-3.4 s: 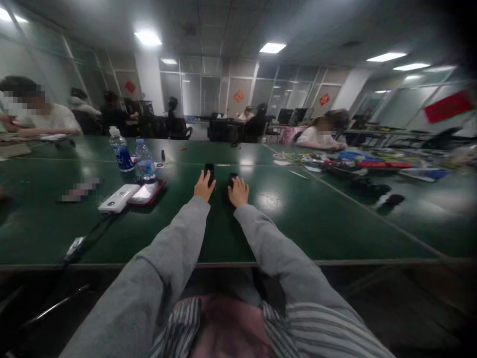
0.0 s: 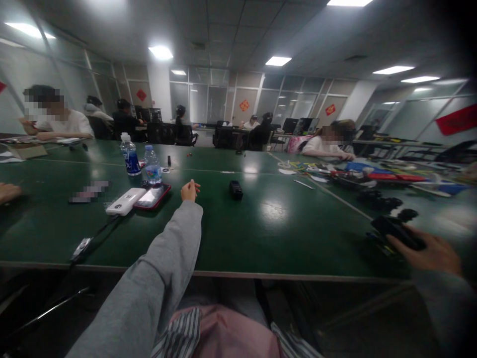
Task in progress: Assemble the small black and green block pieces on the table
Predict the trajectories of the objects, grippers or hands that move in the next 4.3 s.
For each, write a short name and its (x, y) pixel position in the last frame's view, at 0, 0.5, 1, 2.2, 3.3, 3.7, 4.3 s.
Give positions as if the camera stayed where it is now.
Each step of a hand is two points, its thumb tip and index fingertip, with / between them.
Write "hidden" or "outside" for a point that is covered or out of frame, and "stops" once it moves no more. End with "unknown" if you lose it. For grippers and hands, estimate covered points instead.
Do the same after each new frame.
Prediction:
black block cover: hidden hidden (370, 242) (212, 190) (204, 187) stops
green and black block base: (382, 245) (382, 245) (367, 253) (212, 196) (205, 194) (205, 194) hidden
black block cover: (236, 188) (236, 188) (236, 188) (235, 189) (227, 194) (222, 193) (221, 192)
left hand: (192, 180)/(199, 187) (194, 180)/(200, 187) (196, 181)/(202, 188) (217, 201)/(211, 186) (225, 196)/(224, 189) (226, 195)/(217, 190) (224, 196)/(216, 190)

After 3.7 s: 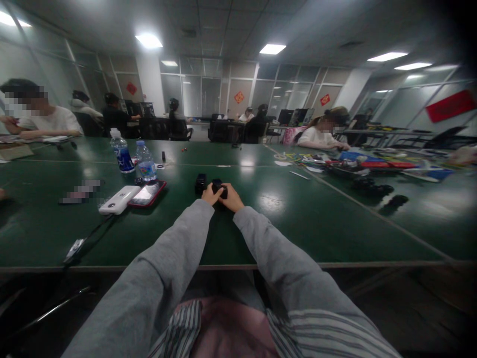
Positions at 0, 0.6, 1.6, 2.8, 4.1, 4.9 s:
black block cover: (219, 187) (218, 186) (220, 184) (220, 184) (220, 186) (221, 176)
green and black block base: hidden hidden (222, 196) (223, 190) hidden (219, 184)
left hand: (223, 189)/(214, 184) (221, 190)/(213, 184) (221, 188)/(210, 175) (219, 186)/(212, 184) (212, 185)/(214, 178) (208, 191)/(209, 183)
right hand: (219, 198)/(222, 185) (218, 199)/(221, 185) (222, 190)/(225, 181) (218, 192)/(226, 180) (219, 195)/(224, 181) (223, 183)/(228, 171)

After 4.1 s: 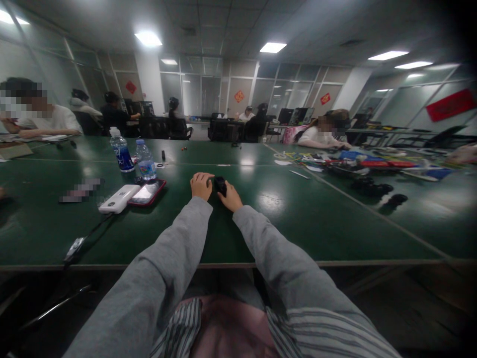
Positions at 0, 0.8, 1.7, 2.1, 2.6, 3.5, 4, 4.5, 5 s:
black block cover: hidden (202, 181) (202, 181) (202, 181) (202, 181) (202, 181) (202, 181) (203, 180) (195, 168)
black block cover: (220, 185) (221, 175) (233, 182) (234, 182) (233, 184) (235, 182) stops
left hand: (212, 184)/(215, 178) (208, 190)/(209, 182) (207, 189)/(208, 182) (207, 189)/(208, 182) (207, 189)/(208, 182) (207, 189)/(208, 182) (207, 189)/(208, 182) (207, 189)/(208, 181) (198, 176)/(197, 168)
right hand: (219, 194)/(225, 180) (223, 182)/(228, 170) (233, 189)/(236, 179) (234, 187)/(237, 179) (239, 182)/(242, 182) (238, 181)/(243, 183) (234, 186)/(242, 181) stops

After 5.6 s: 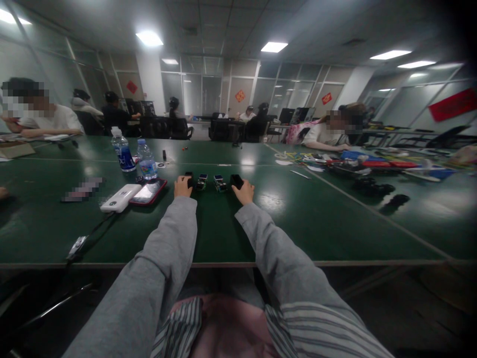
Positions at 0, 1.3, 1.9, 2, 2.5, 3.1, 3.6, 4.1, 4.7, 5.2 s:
black block cover: (189, 180) (192, 183) (191, 182) (192, 182) (194, 182) (198, 184) stops
black block cover: (236, 182) (236, 182) (236, 182) (235, 182) (234, 181) (236, 181) (233, 181) (232, 181) (238, 180) (281, 195)
left hand: (190, 187)/(191, 177) (190, 180)/(185, 176) (186, 178)/(182, 177) (188, 177)/(185, 175) (193, 190)/(195, 180) (203, 189)/(205, 184) (201, 195)/(202, 180) (199, 190)/(203, 181) (193, 175)/(192, 173) (190, 179)/(190, 180)
right hand: (234, 186)/(243, 181) (234, 186)/(244, 181) (235, 184)/(241, 177) (234, 183)/(238, 175) (235, 187)/(235, 179) (220, 193)/(218, 185) (233, 183)/(235, 176) (237, 184)/(237, 180) (242, 185)/(248, 177) unknown

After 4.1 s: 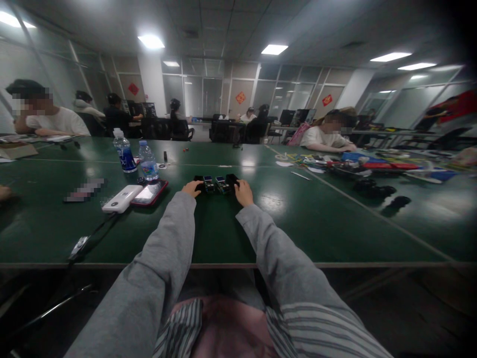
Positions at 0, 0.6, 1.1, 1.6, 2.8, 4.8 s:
black block cover: (232, 182) (238, 181) (280, 196) (384, 234) stops
left hand: (199, 192)/(203, 182) (194, 176)/(193, 174) (191, 180)/(191, 182) stops
right hand: (237, 185)/(237, 181) (242, 186)/(248, 178) unknown

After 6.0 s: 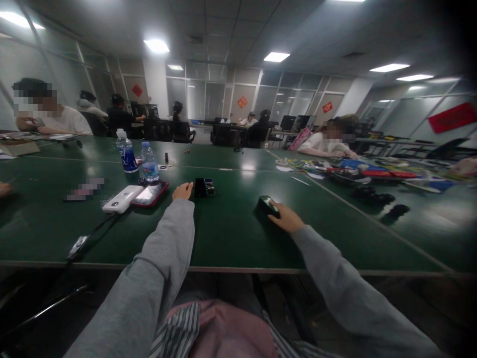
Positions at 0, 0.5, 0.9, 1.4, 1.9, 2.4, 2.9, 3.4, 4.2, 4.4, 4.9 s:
black block cover: (268, 210) (222, 189) (223, 188) hidden hidden hidden hidden hidden hidden hidden hidden
green and black block base: (270, 205) (224, 184) stops
left hand: (193, 183)/(192, 187) (196, 183)/(194, 184) (199, 185)/(197, 182) (203, 187)/(201, 182) (204, 187)/(202, 182) (205, 187)/(202, 182) (201, 186)/(200, 183) stops
right hand: (270, 215)/(269, 201) (224, 193)/(229, 181) (225, 193)/(228, 186) (219, 196)/(217, 184) (214, 200)/(213, 189) stops

